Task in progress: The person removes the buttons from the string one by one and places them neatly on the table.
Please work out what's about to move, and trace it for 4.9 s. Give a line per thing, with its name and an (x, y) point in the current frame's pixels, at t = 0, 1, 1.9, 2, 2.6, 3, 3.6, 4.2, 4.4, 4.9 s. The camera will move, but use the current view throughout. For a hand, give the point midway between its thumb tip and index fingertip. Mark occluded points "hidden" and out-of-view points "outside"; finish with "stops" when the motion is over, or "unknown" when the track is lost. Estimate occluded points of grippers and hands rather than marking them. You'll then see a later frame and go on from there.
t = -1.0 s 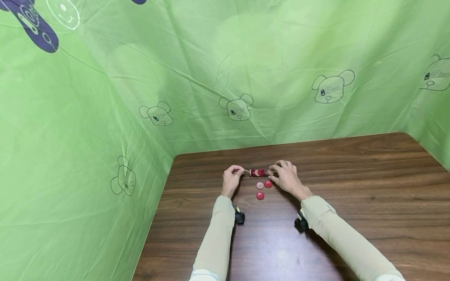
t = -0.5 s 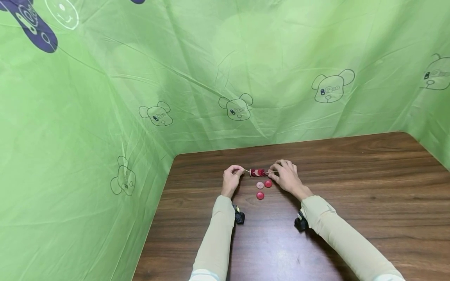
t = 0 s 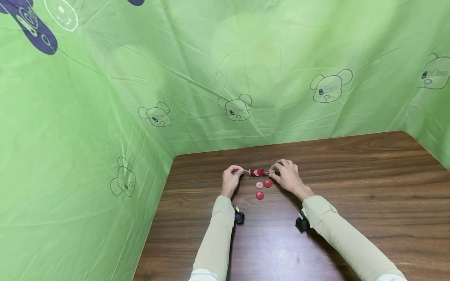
pink button: (272, 173) (276, 172) (280, 172) (281, 172) (284, 171) (286, 171) (289, 170) (293, 170) stops
right hand: (270, 173) (275, 173) (279, 173) (279, 173) (283, 172) (285, 172) (288, 172) (292, 172) stops

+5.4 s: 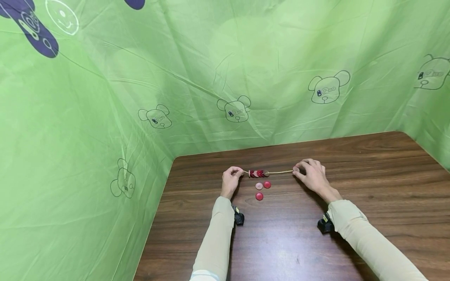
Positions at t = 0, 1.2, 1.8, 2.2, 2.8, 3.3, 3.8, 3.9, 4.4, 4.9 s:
pink button: (296, 170) (287, 173) (278, 180) (273, 184) (270, 191) (268, 194) stops
right hand: (295, 171) (286, 174) (276, 181) (272, 186) (268, 193) (266, 196) (265, 196) (265, 195) (266, 190) (268, 181)

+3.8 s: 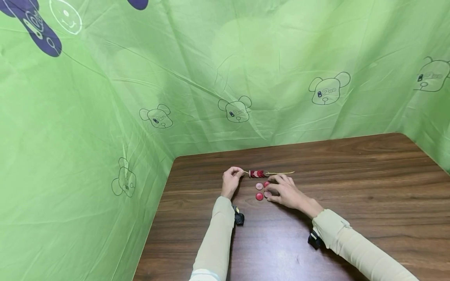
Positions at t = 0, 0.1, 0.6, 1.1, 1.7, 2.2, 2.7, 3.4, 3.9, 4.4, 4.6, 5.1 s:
gray-brown button: (266, 174) (266, 174) (266, 174) (266, 174) (266, 174) (266, 173) (270, 174) (274, 173) (278, 173) (282, 171) (283, 172) (289, 170)
right hand: (266, 196) (266, 195) (266, 190) (268, 181) (266, 175) (265, 175) (267, 174) (273, 174) (276, 173) (280, 172) (281, 171) (287, 171)

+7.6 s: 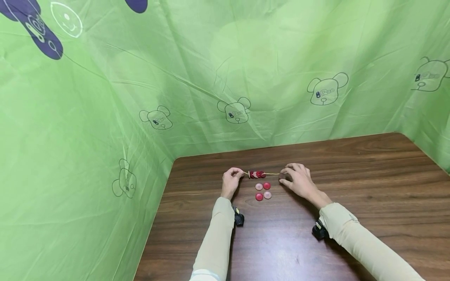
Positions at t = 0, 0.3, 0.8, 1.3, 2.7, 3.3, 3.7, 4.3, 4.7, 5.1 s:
gray-brown button: (282, 176) (276, 183) (274, 184) (274, 184) hidden hidden hidden (274, 185) stops
dark red button: (263, 175) (263, 175) (263, 175) (263, 175) (263, 175) (263, 174) (265, 174) (269, 173) (272, 172) (277, 172)
right hand: (281, 178) (276, 184) (274, 186) (274, 186) (262, 175) (262, 176) (264, 175) (269, 174) (272, 174) (277, 173)

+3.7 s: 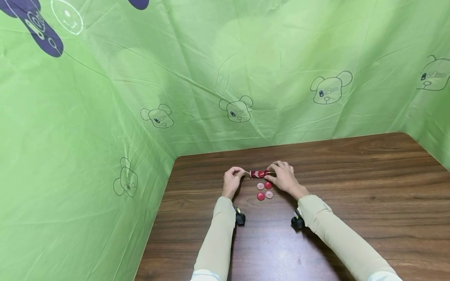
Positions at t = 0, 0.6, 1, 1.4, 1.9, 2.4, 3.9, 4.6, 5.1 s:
dark red button: (267, 173) (271, 172) (274, 172) (278, 171) (282, 171) (285, 170) (295, 169) (298, 168) (291, 169)
right hand: (266, 174) (271, 173) (274, 173) (279, 173) (283, 172) (286, 171) (295, 170) (298, 169) (291, 171)

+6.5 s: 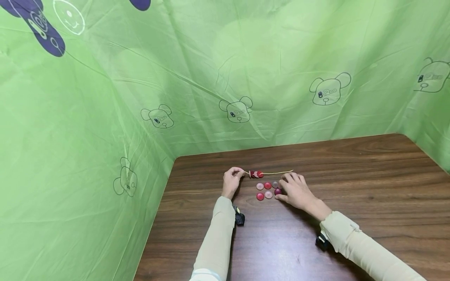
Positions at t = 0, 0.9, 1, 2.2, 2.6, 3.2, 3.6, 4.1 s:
bright red button: (260, 174) (260, 174) (260, 174) (260, 175) (260, 174) (265, 173) (269, 173) (272, 173)
right hand: (278, 195) (273, 183) (272, 182) (259, 177) (259, 175) (263, 175) (267, 174) (271, 175)

